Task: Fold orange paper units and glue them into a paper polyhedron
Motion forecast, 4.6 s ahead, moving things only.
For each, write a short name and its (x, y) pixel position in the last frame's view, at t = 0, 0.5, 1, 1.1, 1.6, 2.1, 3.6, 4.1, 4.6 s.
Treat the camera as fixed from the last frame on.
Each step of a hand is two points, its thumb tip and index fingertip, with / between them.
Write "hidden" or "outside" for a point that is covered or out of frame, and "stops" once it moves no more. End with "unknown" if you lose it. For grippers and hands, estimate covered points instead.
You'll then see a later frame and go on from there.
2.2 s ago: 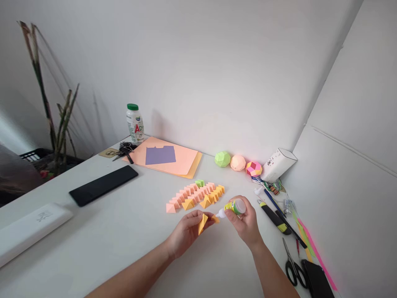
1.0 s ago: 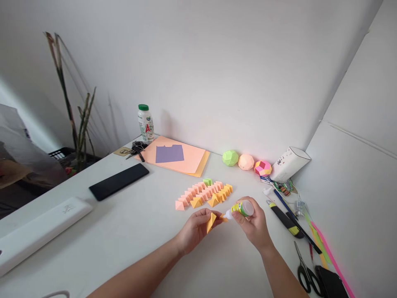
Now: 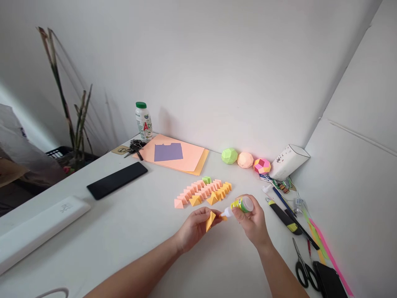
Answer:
folded orange paper unit: (210, 220) (205, 214) (205, 214) (205, 214) (205, 214) (205, 215) (208, 217) stops
left hand: (212, 212)/(211, 220) (207, 206)/(207, 209) (206, 205)/(207, 207) (205, 205)/(207, 208) (205, 206)/(206, 208) (206, 206)/(205, 210) (209, 209)/(208, 217) stops
right hand: (233, 207)/(238, 204) (247, 192)/(242, 193) (245, 192)/(242, 193) (245, 192)/(243, 192) (245, 193)/(243, 193) (243, 196)/(242, 194) (241, 203)/(245, 200) stops

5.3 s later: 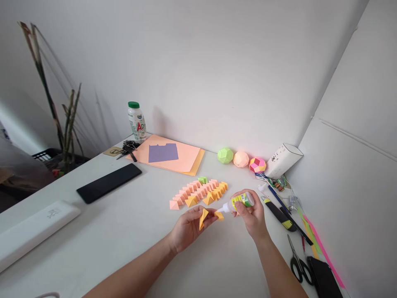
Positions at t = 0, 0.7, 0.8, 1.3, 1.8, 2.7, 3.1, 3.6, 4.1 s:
small glue bottle with yellow-green label: (239, 202) (239, 201) (242, 200) (241, 198) (247, 198) (228, 200) stops
left hand: (204, 210)/(206, 214) (203, 208)/(205, 212) (202, 208)/(206, 210) (203, 208)/(206, 210) (202, 208)/(204, 211) (203, 206)/(205, 210) (204, 206)/(211, 210) (209, 211)/(208, 222) (209, 211)/(210, 221)
right hand: (236, 201)/(239, 198) (237, 199)/(240, 196) (239, 198)/(241, 196) (240, 196)/(241, 195) (242, 200)/(254, 201) (225, 209)/(222, 213) (220, 209)/(220, 212) stops

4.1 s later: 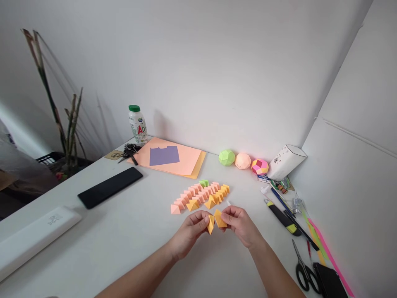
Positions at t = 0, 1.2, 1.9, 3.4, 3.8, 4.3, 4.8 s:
folded orange paper unit: (220, 219) (218, 221) (217, 222) (216, 225) (215, 233) (212, 228) (211, 227)
left hand: (211, 217)/(211, 227) (212, 215)/(212, 227) (213, 220)/(210, 228) (216, 225)/(213, 230) (215, 227)/(208, 231) (209, 222)/(205, 226) (210, 220)/(205, 224)
right hand: (221, 213)/(222, 219) (218, 214)/(219, 221) (217, 216)/(219, 222) (213, 221)/(216, 226) (214, 227)/(215, 230) (217, 212)/(214, 219) (212, 210)/(209, 204)

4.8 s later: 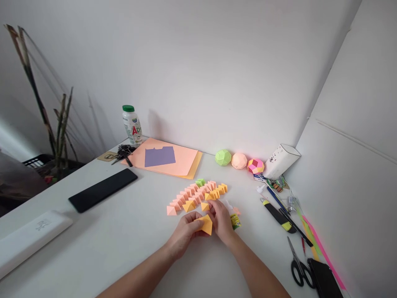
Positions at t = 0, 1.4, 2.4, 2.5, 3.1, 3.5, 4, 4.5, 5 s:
folded orange paper unit: (204, 223) (197, 217) (202, 221) (202, 221) stops
folded orange paper unit: (205, 206) (209, 216) (217, 214) (216, 216) (215, 217) (214, 219) (212, 222) stops
left hand: (207, 221)/(202, 225) (200, 216)/(199, 219) (205, 219)/(203, 222) (205, 220)/(203, 223) (206, 222)/(203, 225) (206, 223)/(203, 225) (205, 224)/(200, 226) (207, 224)/(201, 226) (207, 222)/(203, 226)
right hand: (209, 211)/(206, 204) (214, 221)/(210, 217) (219, 208)/(217, 215) (218, 209)/(217, 216) (217, 210)/(216, 217) (216, 212)/(215, 219) (213, 215)/(213, 224) stops

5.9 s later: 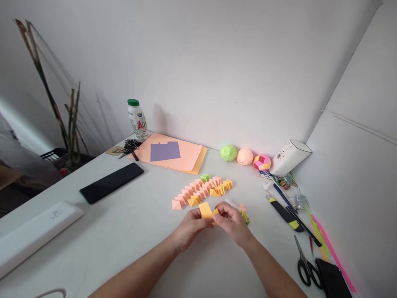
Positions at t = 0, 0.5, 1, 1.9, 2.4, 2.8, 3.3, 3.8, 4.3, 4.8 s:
small glue bottle with yellow-green label: (241, 214) (239, 208) (242, 199) (237, 218) (238, 212) (236, 215) (236, 214) (238, 209) (235, 208) (236, 206)
folded orange paper unit: (204, 208) (204, 208) (206, 210) (206, 218) stops
folded orange paper unit: (215, 216) (214, 219) (215, 223) (212, 232) stops
left hand: (216, 220)/(217, 219) (214, 216)/(216, 216) (216, 219)/(217, 218) (214, 223)/(212, 227) stops
right hand: (214, 214)/(217, 219) (233, 206)/(235, 203) (237, 203)/(239, 195) (230, 228)/(238, 205) (234, 213)/(233, 208) (231, 217)/(231, 210) (232, 217)/(231, 210) (238, 205)/(235, 202) (239, 197)/(236, 198) (239, 197)/(236, 198)

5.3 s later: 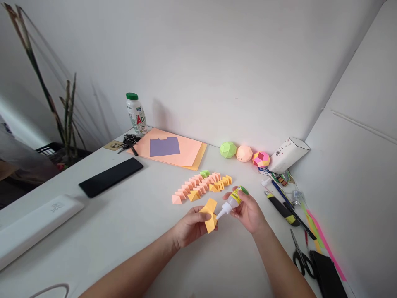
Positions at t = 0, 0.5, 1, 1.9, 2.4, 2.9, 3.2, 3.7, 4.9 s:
folded orange paper unit: (205, 210) (205, 210) (204, 209) (200, 205) (195, 198) (195, 198) stops
folded orange paper unit: (212, 204) (211, 204) (211, 203) (206, 199) (200, 194) stops
folded orange paper unit: (211, 224) (211, 224) (210, 223) (206, 217) (203, 209) (203, 209) (203, 209) (204, 211) (201, 211)
left hand: (211, 216)/(213, 218) (211, 216)/(212, 217) (211, 215)/(212, 217) (206, 208)/(208, 209) (203, 201)/(202, 198) (202, 200)/(201, 197) (203, 201)/(202, 199) (204, 203)/(204, 201) (202, 205)/(201, 201)
right hand: (238, 190)/(234, 191) (233, 190)/(232, 193) (231, 192)/(228, 194) (235, 195)/(231, 191) (235, 203)/(233, 194) (234, 203)/(233, 194) (233, 204)/(232, 194) (234, 202)/(233, 193) (240, 212)/(239, 211)

